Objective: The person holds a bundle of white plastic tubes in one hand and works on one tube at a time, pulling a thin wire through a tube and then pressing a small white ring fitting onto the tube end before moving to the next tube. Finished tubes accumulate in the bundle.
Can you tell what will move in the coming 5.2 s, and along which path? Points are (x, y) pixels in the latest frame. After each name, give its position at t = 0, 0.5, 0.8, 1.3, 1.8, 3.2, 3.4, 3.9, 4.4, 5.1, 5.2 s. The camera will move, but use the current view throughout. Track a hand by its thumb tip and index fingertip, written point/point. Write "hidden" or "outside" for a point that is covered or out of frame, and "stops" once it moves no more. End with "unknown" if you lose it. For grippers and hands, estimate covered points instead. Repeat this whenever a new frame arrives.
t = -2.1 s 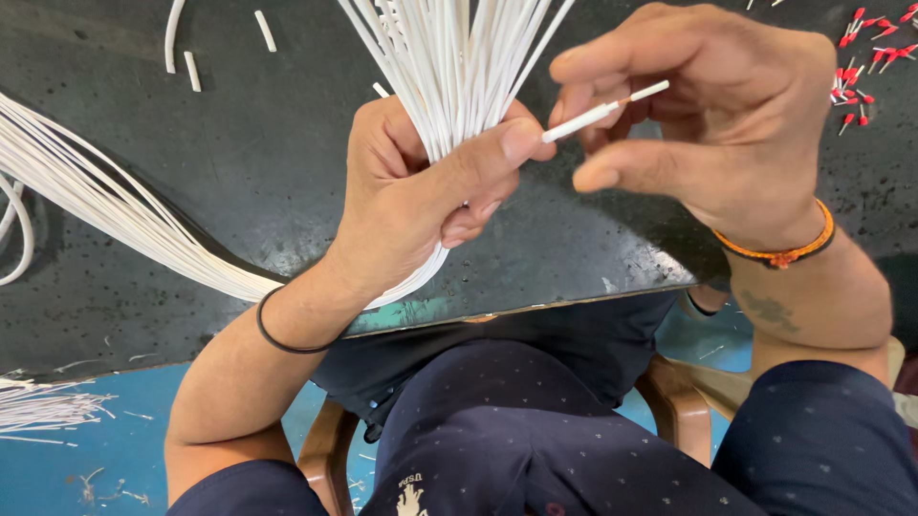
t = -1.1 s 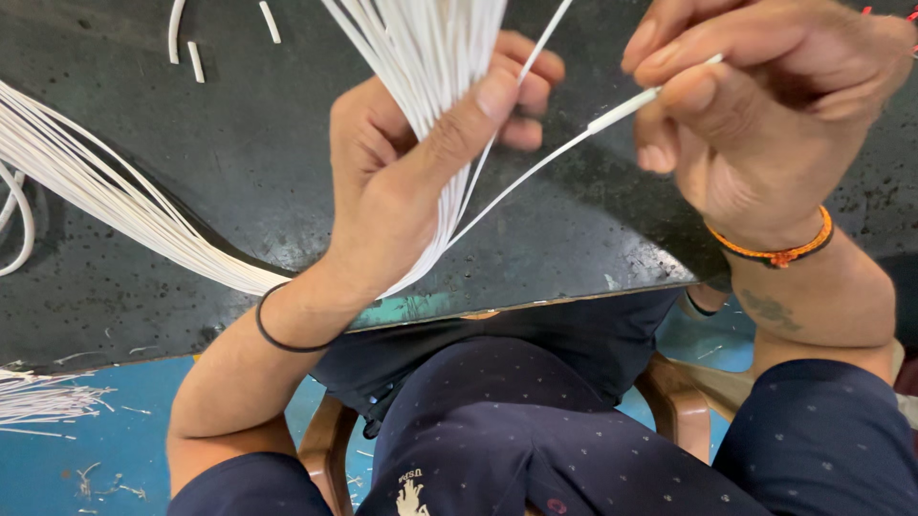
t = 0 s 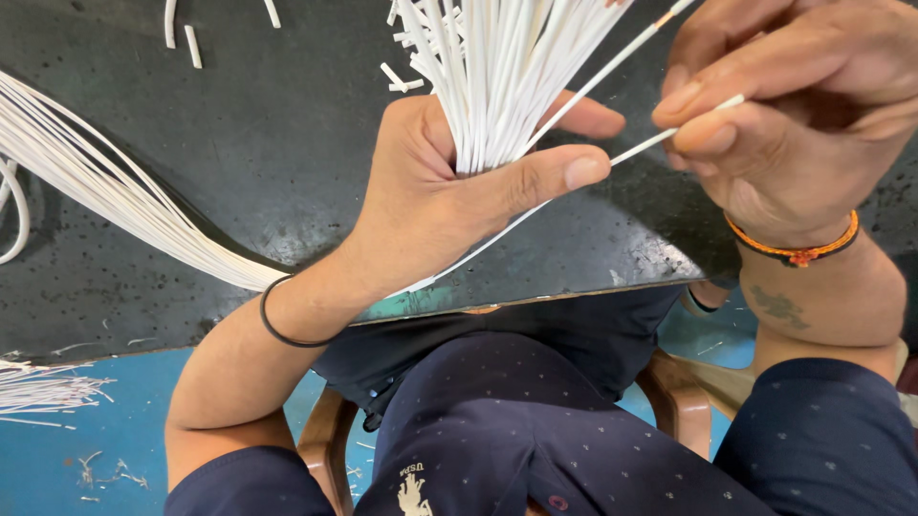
bundle of white wires: (485, 158) (480, 149) (516, 183) (446, 54) (458, 24) (554, 104) (518, 87) (504, 92) (500, 111) stops
single white wire: (610, 163) (604, 147) (626, 159) outside (520, 18) (579, 174) (537, 192) (545, 201) stops
left hand: (591, 169)/(593, 141) (561, 163)/(575, 121) (540, 231)/(557, 222) (508, 28)/(516, 62) outside/(539, 3) (616, 83)/(605, 16) (598, 46)/outside (569, 57)/(580, 52) (565, 98)/(566, 76) (567, 95)/(566, 79) (571, 100)/(566, 93)
right hand: (702, 122)/(694, 97) (758, 53)/(719, 77) (728, 70)/(720, 68) outside outside (611, 135)/(623, 144) (607, 139)/(628, 139) (632, 25)/(627, 1) (591, 45)/(594, 48) (611, 37)/(606, 49) (612, 37)/(609, 54)

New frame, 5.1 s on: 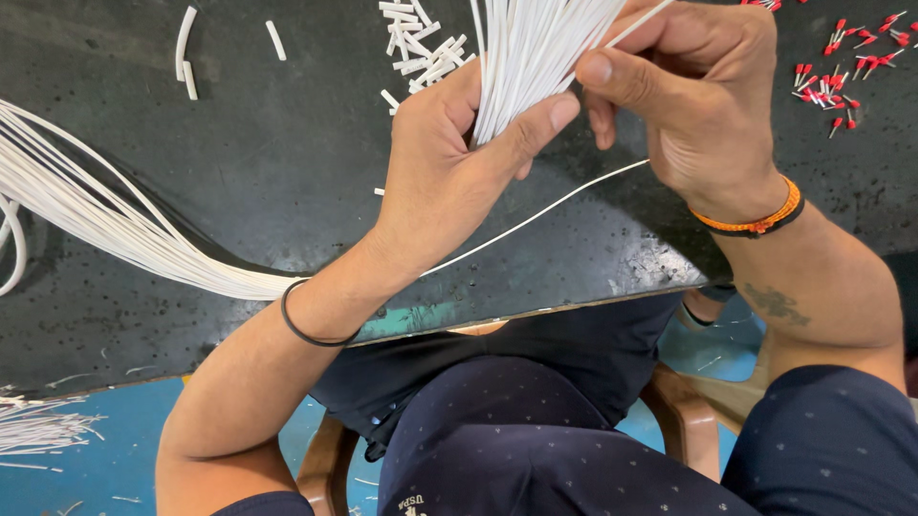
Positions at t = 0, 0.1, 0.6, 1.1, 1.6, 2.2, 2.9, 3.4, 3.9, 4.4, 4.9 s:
bundle of white wires: (495, 136) (497, 134) (501, 137) (501, 137) (501, 137) (484, 126) (460, 117) (454, 124) (453, 131) (433, 117) (430, 119)
single white wire: (581, 72) (583, 71) hidden hidden hidden (580, 82) (569, 67) (550, 70) (544, 92) (519, 65) (513, 67)
short white sleeve: hidden hidden hidden hidden hidden hidden hidden hidden hidden (625, 88) (646, 87)
left hand: (559, 113)/(557, 100) (563, 118)/(557, 112) (566, 121)/(562, 108) (564, 115)/(561, 102) (566, 117)/(569, 103) (552, 90)/(531, 123) (531, 85)/(531, 94) (530, 90)/(531, 97) (515, 106)/(515, 121) (488, 84)/(498, 112) (482, 84)/(492, 114)
right hand: (597, 61)/(592, 71) (598, 60)/(596, 76) (603, 53)/(602, 82) (607, 62)/(604, 59) (608, 55)/(605, 69) (650, 44)/(650, 61) (516, 114)/(523, 85) (517, 104)/(527, 90) (509, 107)/(518, 96) (630, 94)/(651, 74) (632, 102)/(652, 87)

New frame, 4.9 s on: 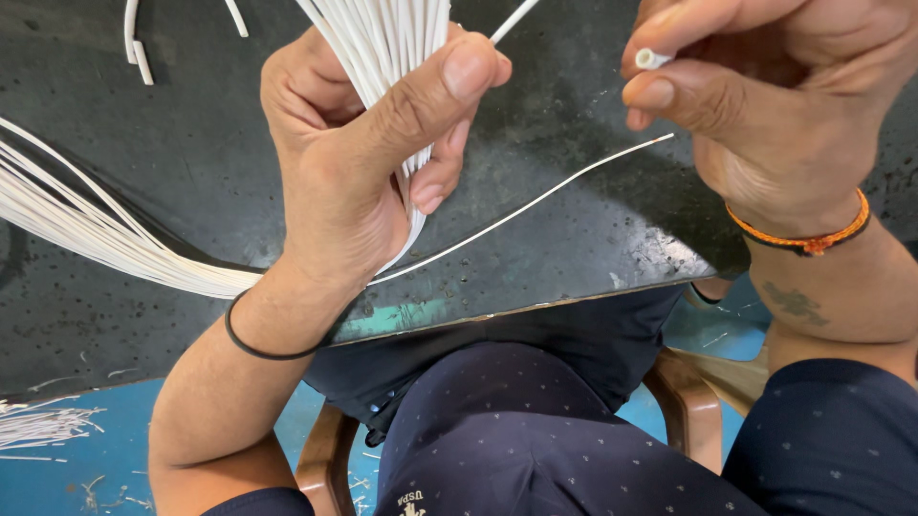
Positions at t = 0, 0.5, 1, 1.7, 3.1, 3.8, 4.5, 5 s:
bundle of white wires: (402, 103) (400, 112) (401, 106) (425, 96) (433, 158) (431, 154) (429, 138) (437, 133)
single white wire: (495, 39) (501, 63) (502, 58) (517, 60) (534, 151) (530, 141) (529, 118) (535, 106)
short white sleeve: (653, 57) (707, 52) (588, 36) hidden hidden hidden hidden hidden
short white sleeve: hidden hidden hidden hidden outside outside (822, 8) (768, 44)
left hand: (458, 61)/(474, 95) (463, 84)/(467, 108) (463, 81)/(468, 102) (483, 82)/(489, 81) (500, 171)/(498, 162) (495, 160)/(489, 165) (488, 139)/(488, 144) (497, 126)/(495, 132)
right hand: (636, 76)/(659, 58) (708, 70)/(715, 58) (607, 47)/(631, 46) (503, 132)/(502, 108) outside outside outside/(804, 13) (762, 59)/(807, 9)

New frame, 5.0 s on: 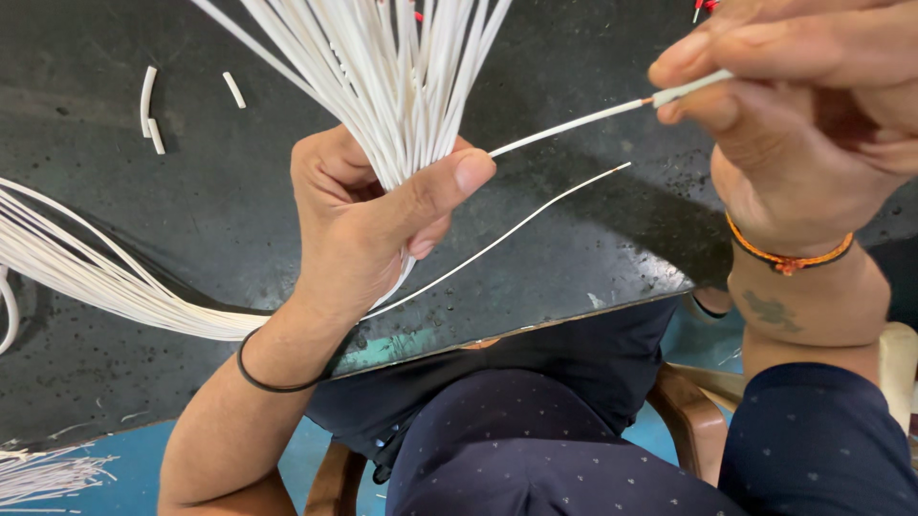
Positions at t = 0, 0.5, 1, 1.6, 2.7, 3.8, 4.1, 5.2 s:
bundle of white wires: (413, 179) (430, 182) (437, 177) (383, 154) (475, 184) (451, 174) (434, 164) (369, 153)
single white wire: (496, 152) (516, 164) (529, 162) (585, 244) hidden (509, 195) stops
single white wire: hidden hidden hidden hidden hidden (544, 120) (540, 117) (478, 71)
short white sleeve: (691, 87) (561, 145) (545, 157) (388, 305) hidden hidden hidden hidden
left hand: (465, 170)/(465, 175) (485, 182)/(483, 187) (486, 170)/(496, 170) (407, 105)/(440, 129) (541, 182)/(546, 167) (518, 150)/(521, 149) (503, 133)/(501, 139) (439, 100)/(445, 116)
right hand: (689, 100)/(718, 58) (585, 157)/(601, 94) (613, 156)/(614, 126) (718, 163)/(683, 163) (583, 107)/(590, 100) (581, 102)/(587, 117) (576, 98)/(578, 111) (538, 128)/(543, 111)

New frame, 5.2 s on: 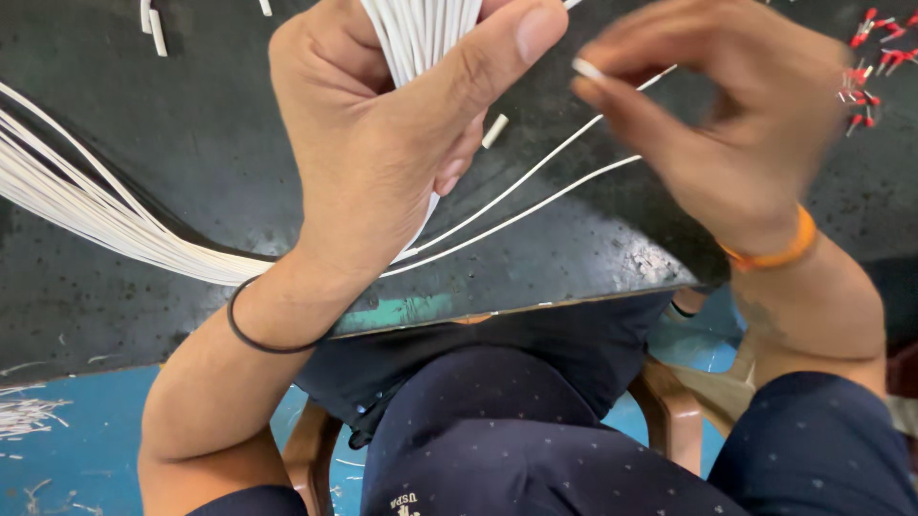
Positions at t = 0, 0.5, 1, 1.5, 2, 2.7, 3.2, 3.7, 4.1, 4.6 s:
bundle of white wires: (423, 86) (424, 82) (423, 86) (426, 90) (431, 119) (429, 121) (423, 116) (423, 109) (440, 109) (463, 95)
single white wire: (569, 4) (559, 15) (560, 20) (567, 30) (565, 108) (535, 122) (528, 113) (542, 94) (566, 96) (565, 86)
short white sleeve: (588, 70) (649, 130) (657, 127) (653, 133) (721, 91) (802, 41) (805, 53) (761, 50) (740, 67) (599, 77)
left hand: (519, 32)/(516, 55) (512, 34)/(507, 47) (515, 43)/(510, 56) (516, 50)/(511, 62) (529, 105)/(514, 124) (519, 116)/(506, 123) (512, 104)/(503, 112) (519, 92)/(503, 93) (534, 98)/(522, 100) (543, 89)/(532, 106)
right hand: (596, 90)/(610, 70) (634, 137)/(681, 100) (638, 142)/(684, 107) (643, 132)/(678, 119) (824, 81)/(811, 48) (805, 87)/(802, 58) (795, 92)/(798, 65) (755, 112)/(759, 81) (717, 118)/(723, 89) (694, 119)/(715, 81)

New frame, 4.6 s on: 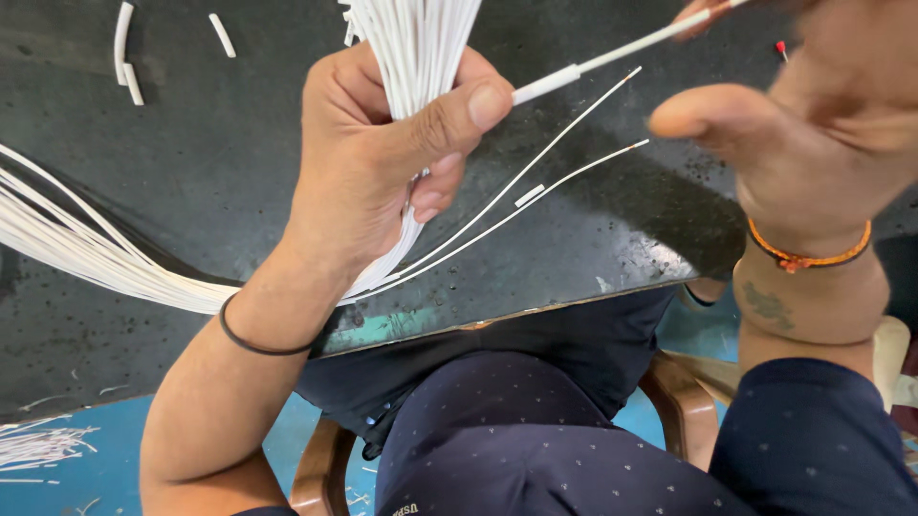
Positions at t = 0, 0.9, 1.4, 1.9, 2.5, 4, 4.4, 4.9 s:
bundle of white wires: (416, 115) (326, 82) (347, 82) (397, 79) (468, 129) (417, 109) (408, 96) (404, 94)
single white wire: (519, 95) (615, 180) (620, 125) (592, 78) (502, 169) stops
single white wire: hidden hidden hidden hidden hidden (544, 62) (543, 31) (519, 52)
left hand: (491, 101)/(487, 118) outside/(393, 44) outside/(435, 54) (429, 17)/(480, 62) (534, 114)/(550, 99) (509, 87)/(507, 89) (500, 57)/(504, 74) (484, 74)/(480, 78)
right hand: (653, 114)/(667, 75) (733, 142)/(727, 106) outside/(837, 13) outside (633, 79)/(618, 41) (603, 55)/(599, 25) (489, 77)/(489, 44) (450, 60)/(415, 27)

